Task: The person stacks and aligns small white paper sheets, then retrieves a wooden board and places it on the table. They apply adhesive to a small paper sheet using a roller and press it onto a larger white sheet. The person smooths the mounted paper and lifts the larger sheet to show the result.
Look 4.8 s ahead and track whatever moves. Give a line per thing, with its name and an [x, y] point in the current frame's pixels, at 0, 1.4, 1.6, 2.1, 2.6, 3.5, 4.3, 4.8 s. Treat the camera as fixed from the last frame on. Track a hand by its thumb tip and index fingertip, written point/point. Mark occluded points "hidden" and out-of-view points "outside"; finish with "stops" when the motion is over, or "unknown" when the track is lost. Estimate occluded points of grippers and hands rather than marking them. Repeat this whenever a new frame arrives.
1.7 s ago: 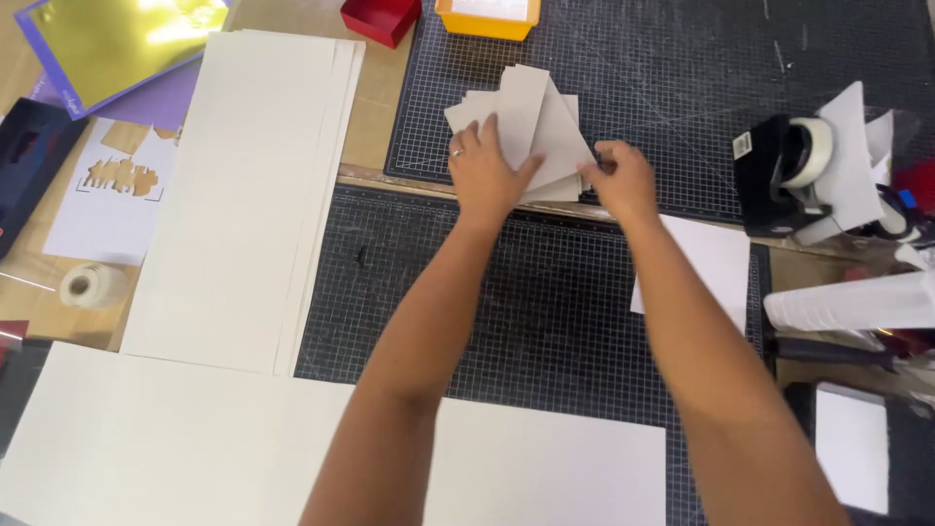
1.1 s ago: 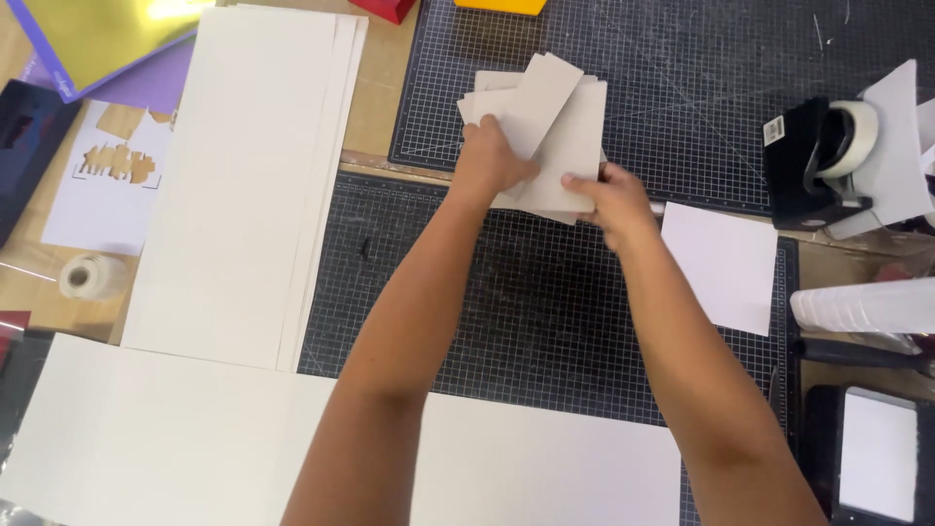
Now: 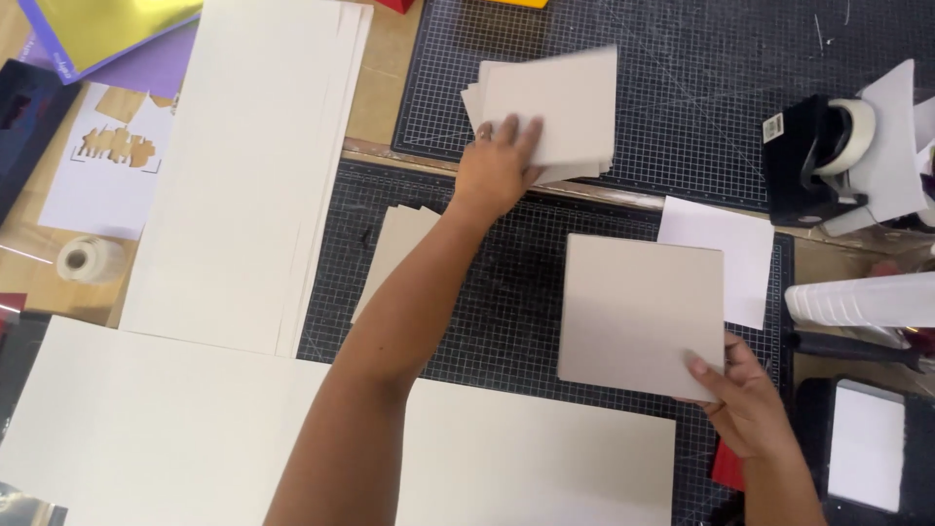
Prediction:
stack of grey cardboard squares: [548, 114] [534, 147] [539, 153] [555, 276] [534, 312] [556, 302] [553, 297] [553, 287]
single grey cardboard square: [641, 316] [552, 146] [554, 156] hidden hidden hidden hidden hidden
left hand: [542, 166]/[535, 119] [523, 140]/[480, 148] [534, 159]/[488, 146] [513, 291]/[487, 207] [506, 274]/[468, 190] [529, 283]/[487, 190] [518, 286]/[489, 211] [522, 290]/[511, 228]
right hand: [696, 364]/[702, 332] [576, 166]/[606, 152] [572, 191]/[601, 159] [575, 310]/[635, 238] [605, 317]/[673, 240] [686, 271]/[664, 224] [685, 324]/[659, 244] [547, 299]/[536, 216]

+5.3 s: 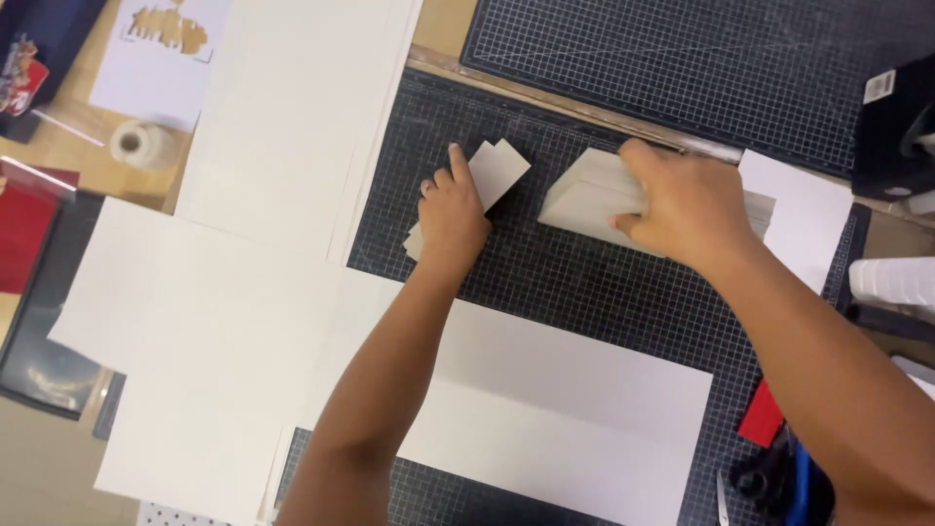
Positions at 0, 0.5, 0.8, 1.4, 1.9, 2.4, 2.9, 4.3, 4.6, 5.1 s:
stack of narrow grey cardboard strips: [475, 187] [514, 135] [524, 146] [559, 172] [562, 174] [563, 174] [565, 171] [547, 161] [531, 144] [557, 190]
stack of grey cardboard squares: [643, 205] [689, 182] [674, 204] [676, 201] [680, 203] [678, 205] [682, 198] [711, 183] [679, 175] [659, 196]
left hand: [480, 217]/[450, 149] [540, 176]/[505, 116] [567, 176]/[524, 129] [585, 209]/[567, 156] [587, 204]/[572, 165] [579, 210]/[574, 170] [590, 203]/[580, 164] [563, 203]/[560, 144] [552, 186]/[548, 122] [572, 220]/[563, 177]
right hand: [622, 228]/[633, 174] [709, 209]/[800, 210] [664, 240]/[732, 182] [659, 242]/[713, 179] [672, 244]/[717, 183] [676, 242]/[719, 193] [668, 242]/[718, 177] [700, 214]/[779, 165] [683, 209]/[732, 155] [632, 223]/[651, 155]

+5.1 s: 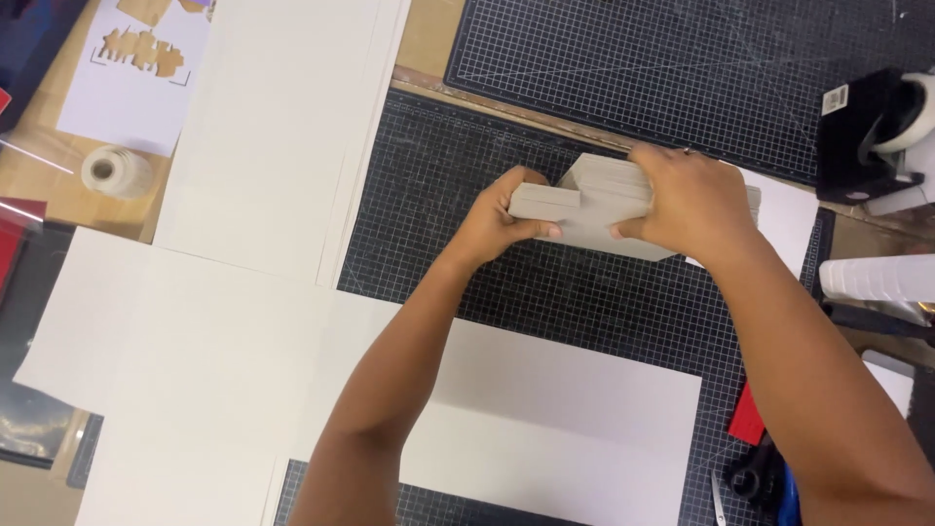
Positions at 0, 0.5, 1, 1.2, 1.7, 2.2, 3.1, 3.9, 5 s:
stack of narrow grey cardboard strips: [545, 203] [536, 201] [511, 185] [494, 185] [529, 198] [527, 179] [565, 145] [581, 157] [581, 157]
stack of grey cardboard squares: [643, 207] [649, 218] [652, 209] [694, 191] [653, 216] [642, 202] [491, 137] stops
single grey cardboard square: hidden hidden hidden hidden hidden hidden [511, 103] [501, 121] [494, 440]
left hand: [561, 232]/[551, 190] [562, 233]/[554, 190] [548, 221]/[532, 173] [530, 219]/[521, 192] [559, 232]/[553, 183] [563, 215]/[552, 164] [624, 153]/[553, 94] [472, 166]/[421, 128] [440, 481]/[422, 418]
right hand: [619, 234]/[634, 168] [618, 249]/[628, 192] [625, 234]/[648, 179] [686, 215]/[742, 166] [637, 248]/[685, 203] [620, 243]/[675, 200] [579, 161]/[579, 151] [585, 215]/[611, 193] [537, 489]/[568, 458]

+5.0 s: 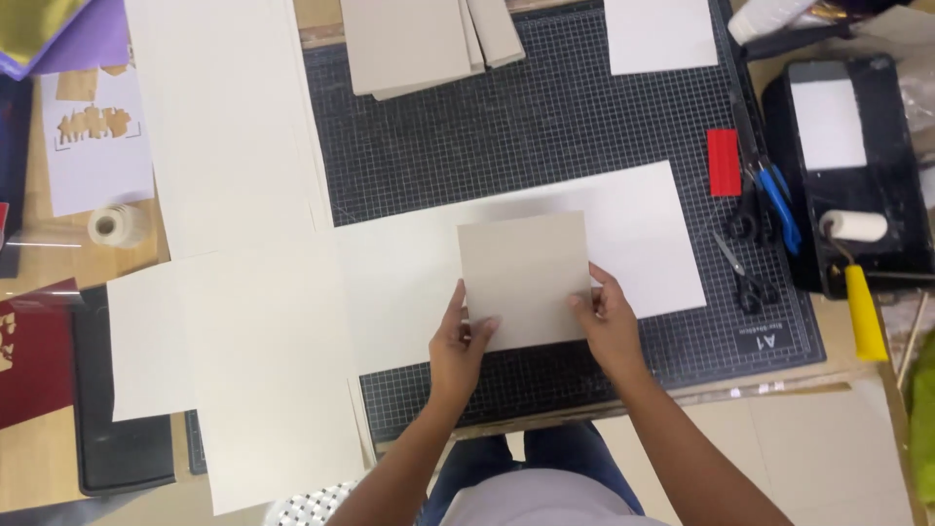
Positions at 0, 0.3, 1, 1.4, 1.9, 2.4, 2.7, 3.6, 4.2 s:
single grey cardboard square: [524, 281] [553, 264] [600, 246] [610, 245] stops
yellow-handled glue roller: [856, 278] [856, 278] [856, 278] [856, 278] [856, 278] [860, 262] [890, 263] [852, 165] [875, 202]
left hand: [492, 323]/[457, 288] [519, 307]/[488, 268] [565, 282]/[539, 251] [578, 286]/[548, 256] [577, 285]/[550, 251] [585, 279]/[555, 246] [589, 279]/[556, 248] [608, 304]/[558, 249] [609, 306]/[560, 251]
right hand: [576, 299]/[593, 269] [607, 283]/[627, 261] [692, 258]/[696, 237] [757, 284]/[753, 272] [835, 294]/[846, 284] [882, 303]/[893, 266] [925, 294]/[924, 266] [870, 194]/[879, 165] [901, 227]/[900, 203]

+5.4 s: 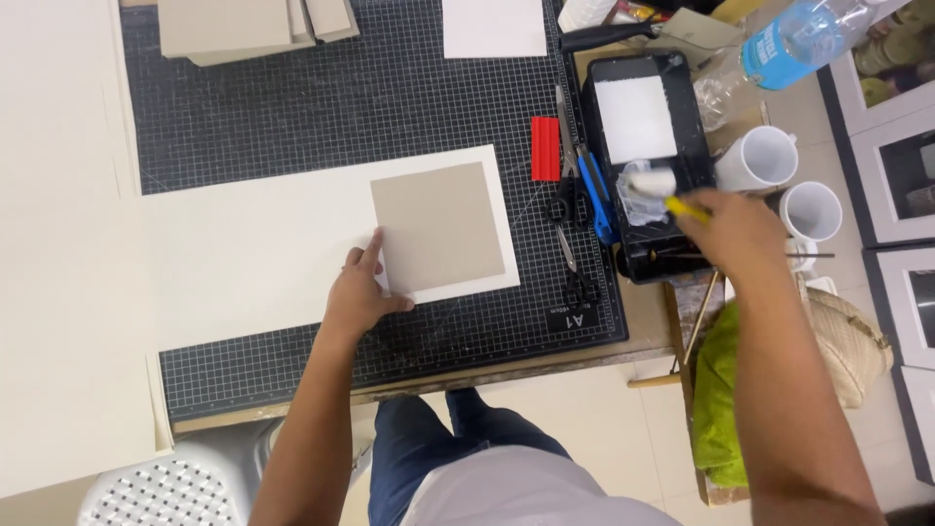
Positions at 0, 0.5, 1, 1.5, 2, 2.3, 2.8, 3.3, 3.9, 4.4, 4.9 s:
yellow-handled glue roller: [671, 202] [674, 180] [668, 210] [667, 181] [682, 230] [699, 258] stops
large brown board: hidden hidden hidden hidden hidden hidden hidden hidden [570, 300] [549, 277] [538, 286]
left hand: [410, 307]/[374, 230] [410, 307]/[375, 231] [410, 306]/[374, 231] [410, 309]/[374, 233] [409, 309]/[373, 233] [407, 305]/[372, 235] [397, 329]/[395, 314] [472, 417]/[474, 407] [549, 301]/[526, 283] [557, 281]/[548, 268] [542, 288]/[533, 273]
right hand: [681, 218]/[682, 203] [687, 197]/[691, 181] [678, 224]/[680, 212] [681, 197]/[685, 182] [685, 257]/[695, 234] [613, 283]/[618, 268] [514, 367]/[519, 352] [578, 381]/[576, 382] [583, 296]/[586, 294] [584, 263]/[584, 270] [546, 278]/[566, 262]

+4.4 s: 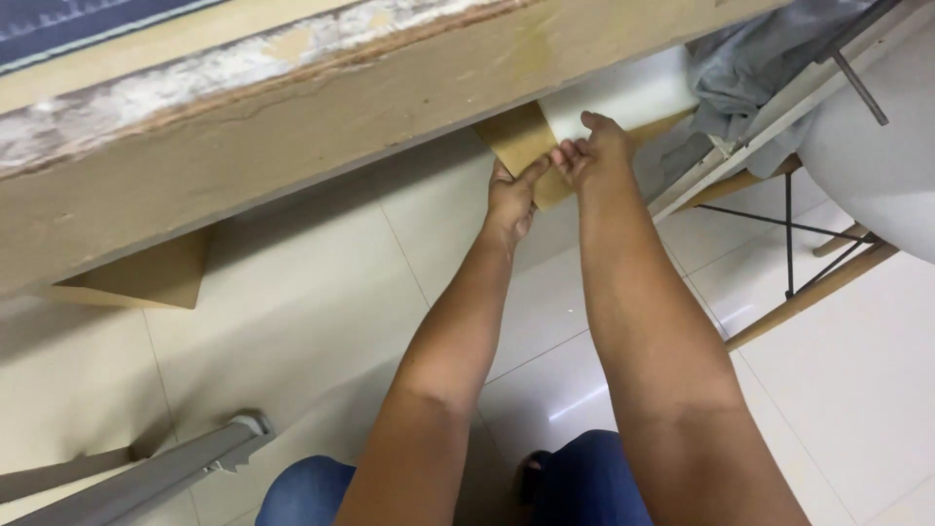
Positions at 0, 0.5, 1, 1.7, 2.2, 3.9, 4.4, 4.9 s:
large brown board: [529, 146] [516, 167] [484, 219] [413, 491] hidden hidden hidden hidden
left hand: [547, 157]/[525, 146] [524, 175]/[502, 163] [392, 272]/[376, 247] outside unknown
right hand: [582, 113]/[587, 138] [523, 142]/[550, 109] [532, 116]/[563, 99] [574, 269]/[587, 175] unknown

